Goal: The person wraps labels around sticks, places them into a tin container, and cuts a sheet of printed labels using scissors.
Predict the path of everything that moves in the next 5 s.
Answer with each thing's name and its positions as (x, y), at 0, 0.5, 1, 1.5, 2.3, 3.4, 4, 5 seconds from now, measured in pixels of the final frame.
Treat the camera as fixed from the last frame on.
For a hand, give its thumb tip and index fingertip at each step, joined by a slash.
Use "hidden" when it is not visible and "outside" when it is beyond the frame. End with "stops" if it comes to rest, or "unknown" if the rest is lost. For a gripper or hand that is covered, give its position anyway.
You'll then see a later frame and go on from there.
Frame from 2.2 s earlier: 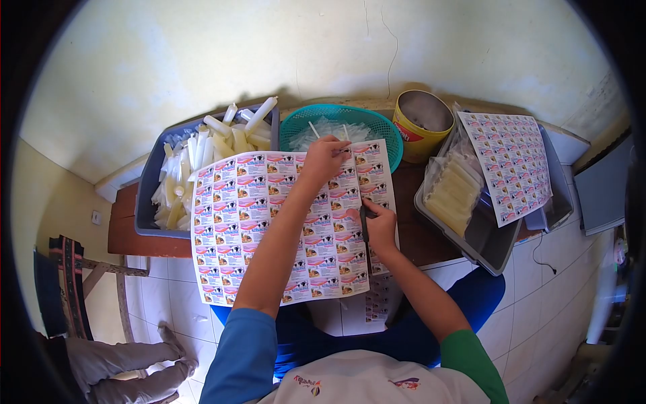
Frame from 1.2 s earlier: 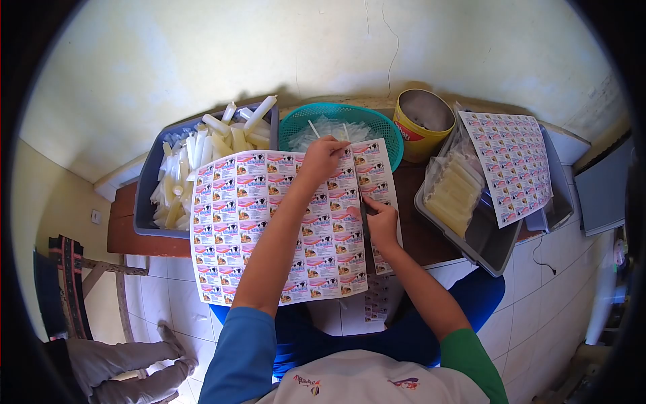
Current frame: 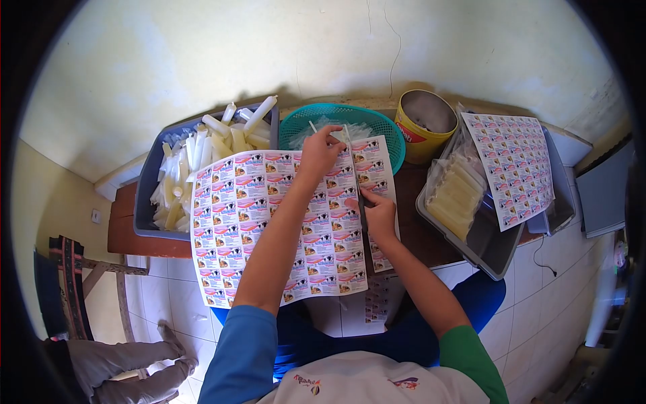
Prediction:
large sheet of printed labels: (278, 225) (277, 226) (276, 235) (276, 235) (276, 235) (271, 243) (273, 247) (285, 251)
black-handled scissors: (360, 200) (362, 195) (365, 195) (367, 196) (374, 205) (373, 177) (375, 180) (380, 239)
strip of printed labels: (378, 192) (378, 192) (380, 193) (382, 188) (342, 141) (348, 149) stops
left hand: (343, 147)/(340, 130) (340, 144)/(341, 136) (355, 164)/(349, 146) (363, 159)/(353, 143) (294, 127)/(291, 124) (338, 169)/(330, 169) (342, 180)/(339, 175) (337, 162)/(334, 159)
right hand: (347, 202)/(356, 189) (348, 197)/(356, 187) (350, 200)/(375, 170) (354, 195)/(398, 170) (361, 203)/(374, 196) (359, 180)/(377, 166) (362, 187)/(377, 170) (368, 246)/(371, 232)

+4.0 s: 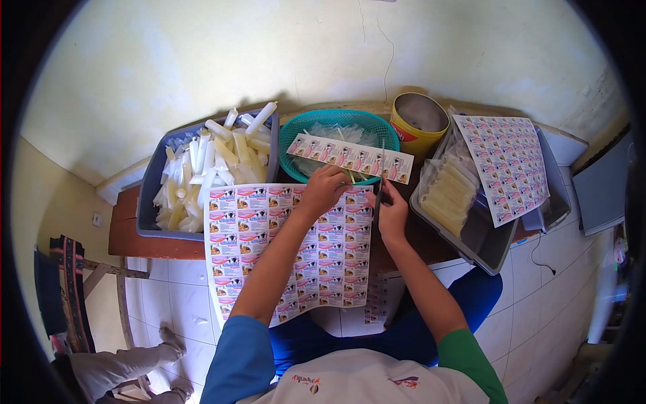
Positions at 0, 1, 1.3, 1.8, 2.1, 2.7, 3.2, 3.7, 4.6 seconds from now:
large sheet of printed labels: (289, 251) (302, 255) (303, 257) (307, 258) (306, 255) (305, 257) (307, 252) (312, 248) (301, 233)
black-handled scissors: (380, 187) (386, 241) (392, 252) (392, 252) (388, 239) (391, 244) (392, 241) (393, 242) (384, 237)
left hand: (349, 187)/(346, 183) (345, 171)/(343, 168) (347, 169)/(345, 166) (352, 166)/(350, 162) (348, 200)/(340, 191) (342, 295)/(346, 292) (340, 293)/(337, 286) (346, 291)/(345, 290) (338, 272)/(337, 266)
right hand: (368, 194)/(381, 177) (376, 248)/(377, 235) (381, 262)/(381, 245) (380, 263)/(386, 245) (379, 248)/(389, 233) (378, 251)/(385, 238) (382, 251)/(385, 238) (382, 251)/(390, 235) (373, 243)/(382, 228)

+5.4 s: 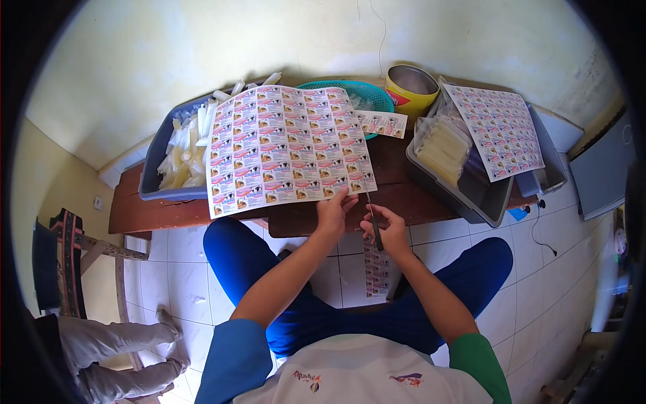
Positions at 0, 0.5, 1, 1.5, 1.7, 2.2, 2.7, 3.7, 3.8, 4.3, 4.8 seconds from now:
black-handled scissors: (373, 220) (365, 224) (361, 226) (361, 222) stops
left hand: (345, 187)/(345, 185) (341, 172)/(339, 168) (341, 170)/(338, 167) (341, 171)/(339, 167) (341, 171)/(339, 167) (343, 174)/(339, 169) (345, 176)/(339, 171) unknown
right hand: (362, 223)/(367, 205) (354, 237)/(359, 218) (351, 240)/(356, 221) (350, 233)/(354, 216) (350, 230)/(353, 214) (348, 226)/(351, 211) stops

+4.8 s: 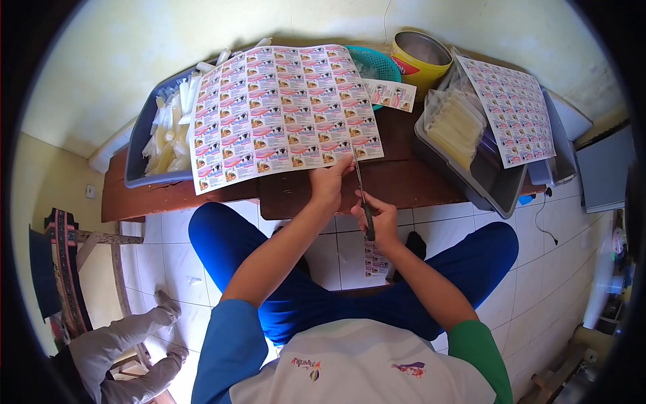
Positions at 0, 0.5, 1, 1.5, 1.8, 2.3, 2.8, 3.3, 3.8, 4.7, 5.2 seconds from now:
left hand: (350, 156)/(342, 149) (350, 157)/(343, 151) (350, 158)/(342, 150) (351, 160)/(343, 151) (351, 161)/(343, 152) (352, 162)/(345, 155) (352, 163)/(346, 157) (352, 165)/(347, 161) (352, 168)/(348, 165) (352, 170)/(350, 172) (352, 171)/(349, 171)

